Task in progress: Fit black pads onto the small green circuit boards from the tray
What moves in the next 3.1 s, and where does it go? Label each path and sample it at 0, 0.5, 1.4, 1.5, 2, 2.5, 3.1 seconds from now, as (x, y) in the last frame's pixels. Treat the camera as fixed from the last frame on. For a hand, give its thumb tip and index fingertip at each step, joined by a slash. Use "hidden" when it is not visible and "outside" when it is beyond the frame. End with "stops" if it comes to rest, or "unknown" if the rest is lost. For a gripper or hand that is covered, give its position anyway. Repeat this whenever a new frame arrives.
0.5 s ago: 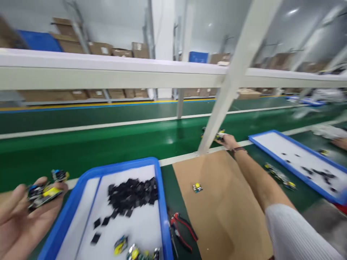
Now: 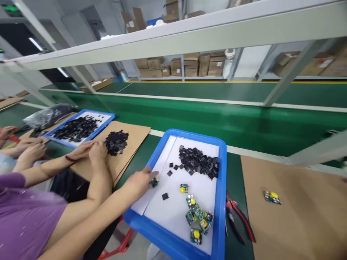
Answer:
green circuit board with yellow part: (184, 188) (184, 188) (184, 188) (184, 188) (184, 188) (184, 188) (200, 204)

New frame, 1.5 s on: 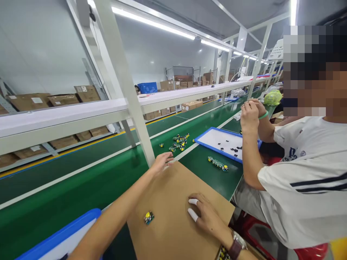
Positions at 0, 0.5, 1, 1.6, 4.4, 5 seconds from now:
right hand: (193, 210)/(188, 203) (172, 229)/(165, 218) outside outside outside outside

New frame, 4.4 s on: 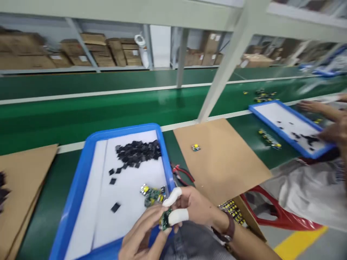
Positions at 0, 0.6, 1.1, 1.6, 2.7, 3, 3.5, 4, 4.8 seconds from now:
green circuit board with yellow part: (166, 219) (166, 226) (164, 227) (78, 226) (102, 153) stops
black square pad: (115, 207) (115, 207) (115, 207) (115, 207) (115, 207) (115, 207) (115, 207) (119, 213) (121, 217)
left hand: (163, 229)/(164, 214) (166, 235)/(168, 218) (165, 239)/(168, 222) (81, 227)/(76, 220) (104, 186)/(107, 178) (115, 200)/(114, 186) (98, 226)/(94, 213) (120, 215)/(125, 214) (118, 190)/(123, 173)
right hand: (169, 226)/(163, 208) (170, 230)/(167, 215) (166, 230)/(164, 216) (175, 241)/(178, 240) unknown

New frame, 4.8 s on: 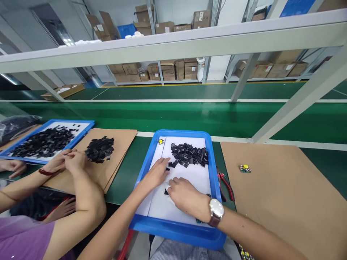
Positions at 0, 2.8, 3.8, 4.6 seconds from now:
black square pad: (166, 191) (211, 201) (201, 203) (202, 205)
right hand: (175, 196)/(172, 196) (206, 203)/(205, 199) (204, 209)/(203, 210) (203, 211)/(201, 212)

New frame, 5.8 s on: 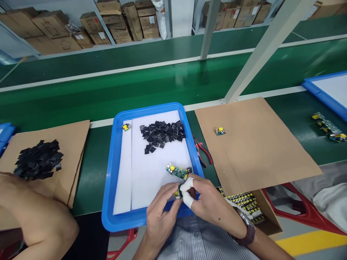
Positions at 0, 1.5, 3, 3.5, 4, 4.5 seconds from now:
green circuit board with yellow part: (179, 191) (179, 192) (125, 167) (124, 167) (117, 173) (120, 161)
left hand: (178, 197)/(181, 188) (180, 199)/(181, 188) (130, 170)/(130, 161) (122, 169)/(124, 159) (161, 192)/(164, 176) (118, 163)/(123, 154)
right hand: (187, 192)/(190, 199) (182, 192)/(181, 188) (199, 186)/(192, 179) (190, 164)/(182, 160) (170, 150)/(166, 152) (181, 164)/(185, 165)

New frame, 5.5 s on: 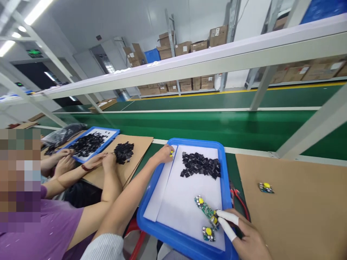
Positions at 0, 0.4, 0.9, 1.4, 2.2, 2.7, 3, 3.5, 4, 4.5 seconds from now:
green circuit board with yellow part: (200, 201) (200, 201) (196, 199) (196, 210) (198, 209) (199, 216) (199, 223) (198, 218) (200, 218) (200, 220)
black square pad: (216, 214) (219, 213) (218, 208) (203, 207) (204, 207) (205, 218) (205, 219) (204, 221) (202, 215) (203, 217)
left hand: (177, 156)/(177, 151) (180, 162)/(181, 151) (195, 202)/(201, 194) (192, 208)/(196, 196) (197, 211)/(200, 204) (196, 221)/(197, 206) (192, 223)/(196, 215) (195, 224)/(199, 207) (198, 224)/(200, 210) (200, 226)/(202, 210)
right hand: (223, 222)/(219, 215) (227, 222)/(222, 213) (223, 214)/(220, 206) (206, 216)/(204, 203) (210, 216)/(207, 208) (209, 224)/(209, 216) unknown

